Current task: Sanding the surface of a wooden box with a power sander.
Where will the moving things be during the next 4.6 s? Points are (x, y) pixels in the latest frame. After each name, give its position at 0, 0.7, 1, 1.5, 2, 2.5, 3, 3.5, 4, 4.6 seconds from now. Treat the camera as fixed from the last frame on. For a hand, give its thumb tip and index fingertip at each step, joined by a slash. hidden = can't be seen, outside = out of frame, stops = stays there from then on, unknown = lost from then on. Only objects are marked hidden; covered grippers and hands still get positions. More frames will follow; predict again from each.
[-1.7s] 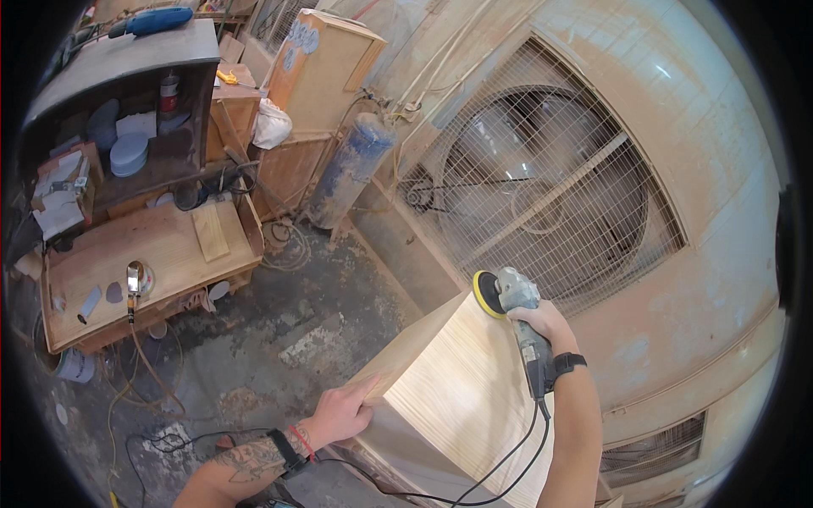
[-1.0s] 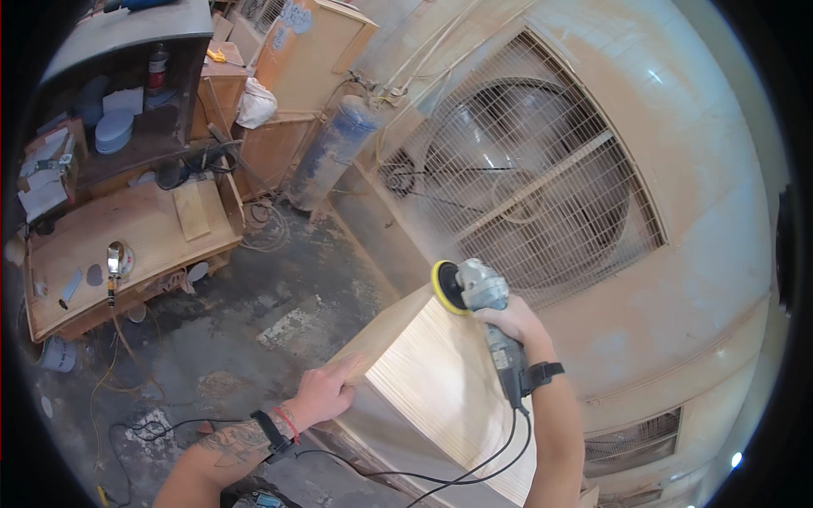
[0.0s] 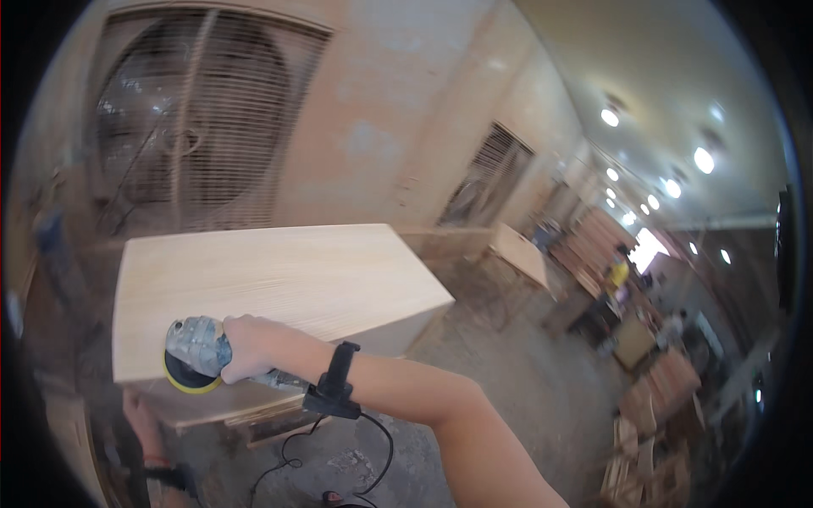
power sander with yellow disc: (222, 356) (498, 325) (503, 348) (413, 419) outside hidden hidden (75, 434) (126, 428) (146, 425)
left hand: (143, 396)/(138, 379) (143, 431)/(144, 425) (289, 502)/(284, 491) (377, 500)/(377, 483) outside unknown
right hand: (232, 373)/(233, 343) (489, 325)/(493, 315) (502, 355)/(498, 339) (421, 437)/(406, 406) outside unknown

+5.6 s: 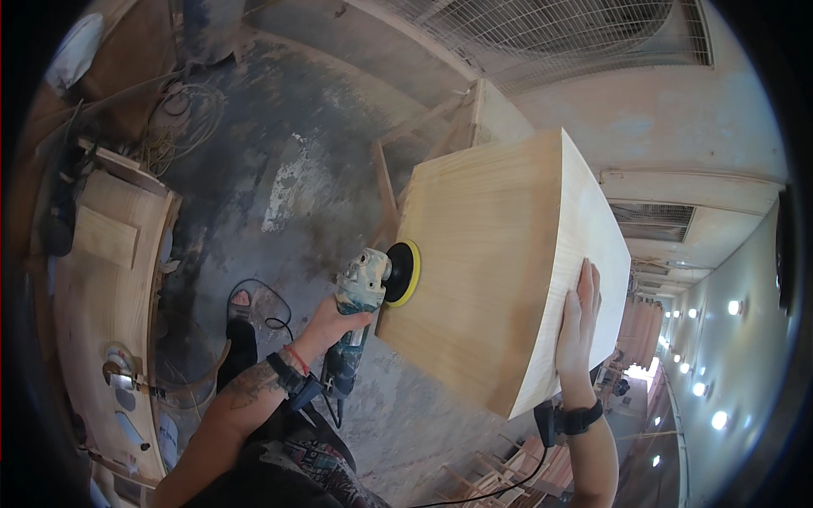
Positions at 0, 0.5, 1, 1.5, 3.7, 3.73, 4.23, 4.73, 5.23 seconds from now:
power sander with yellow disc: (358, 305) (355, 314) (356, 306) (356, 300) (349, 314) (349, 316) (369, 303) (389, 320) (391, 274)
left hand: (370, 316)/(371, 303) (367, 327)/(366, 315) (367, 322)/(366, 311) (368, 315)/(369, 301) (357, 322)/(358, 316) (357, 324)/(358, 318) (377, 322)/(378, 308) (402, 339)/(400, 316) (396, 293)/(396, 268)
right hand: (572, 293)/(588, 262) (570, 220)/(578, 202) (572, 259)/(585, 235) (561, 356)/(586, 318) (558, 242)/(573, 220) (554, 238)/(570, 217) (508, 197)/(530, 185) (505, 199)/(527, 187) (500, 200)/(525, 187)

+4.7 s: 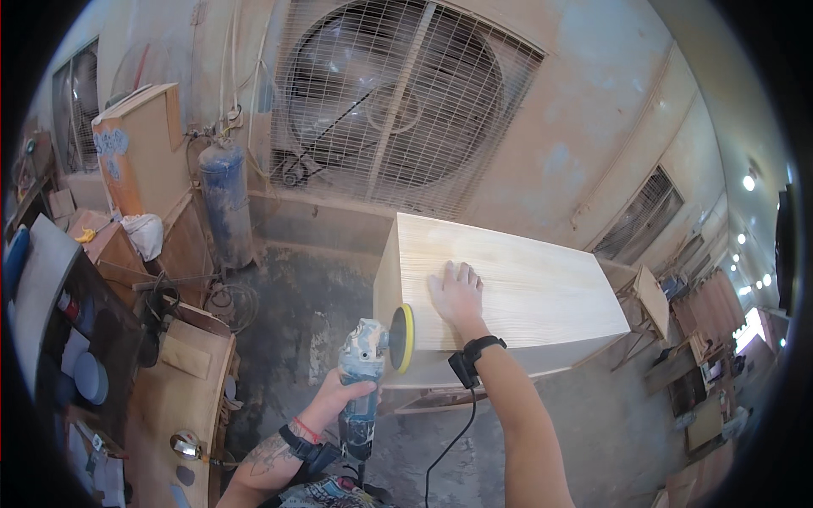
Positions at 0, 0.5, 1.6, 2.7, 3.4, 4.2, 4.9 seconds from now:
power sander with yellow disc: (363, 376) (361, 350) (364, 281) (369, 276) (373, 260) (370, 264) (366, 265)
left hand: (373, 385)/(375, 375) (366, 359)/(368, 349) (371, 280)/(373, 283) (375, 272)/(378, 278) (382, 256)/(384, 260) (379, 261)/(381, 265) (374, 264)/(376, 267)
right hand: (432, 279)/(453, 264) (429, 281)/(451, 264) (429, 288)/(452, 270) (439, 304)/(461, 283) unknown

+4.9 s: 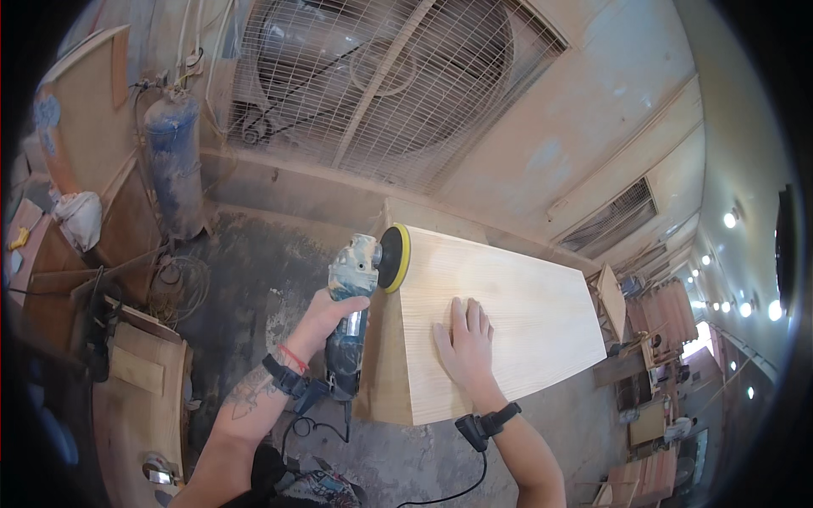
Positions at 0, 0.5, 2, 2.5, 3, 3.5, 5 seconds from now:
power sander with yellow disc: (352, 297) (355, 303) (339, 346) (333, 348) (355, 293) (335, 310) (324, 317)
left hand: (365, 300)/(364, 298) (367, 312)/(366, 305) (348, 349)/(349, 349) (341, 347)/(343, 349) (366, 298)/(365, 294) (347, 311)/(347, 313) (330, 310)/(332, 316)
right hand: (436, 330)/(459, 304) (427, 275)/(447, 255) (435, 227)/(450, 215) unknown

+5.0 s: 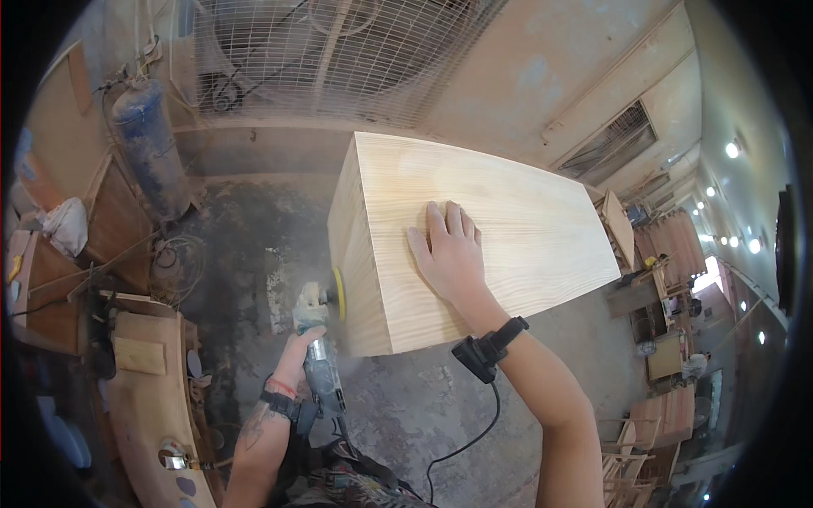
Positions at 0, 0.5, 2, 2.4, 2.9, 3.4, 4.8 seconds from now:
power sander with yellow disc: (315, 335) (312, 265) (313, 234) (307, 277) (310, 238) (310, 238) (315, 214)
left hand: (320, 329)/(324, 331) (323, 265)/(326, 262) (320, 234)/(322, 234) (313, 272)/(317, 278) (317, 239)/(321, 238) (317, 238)/(321, 240) (325, 218)/(329, 215)
right hand: (412, 234)/(436, 207) (410, 238)/(434, 209) (411, 250)/(436, 221) (414, 252)/(439, 221) (414, 256)/(440, 223) (419, 260)/(444, 225) (425, 269)/(448, 232)

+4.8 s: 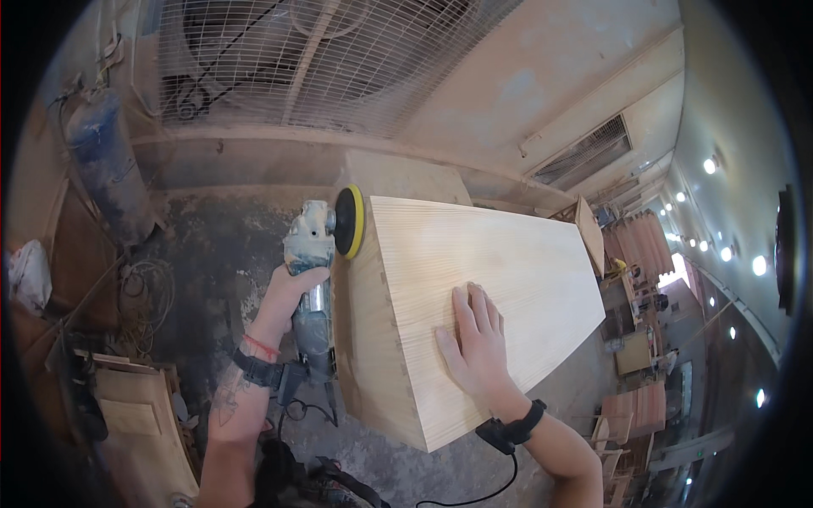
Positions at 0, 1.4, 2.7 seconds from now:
power sander with yellow disc: (311, 267) (309, 289) outside
left hand: (325, 274)/(325, 266) (318, 294)/(319, 290) outside
right hand: (438, 332)/(461, 292) (454, 318)/(470, 277) outside

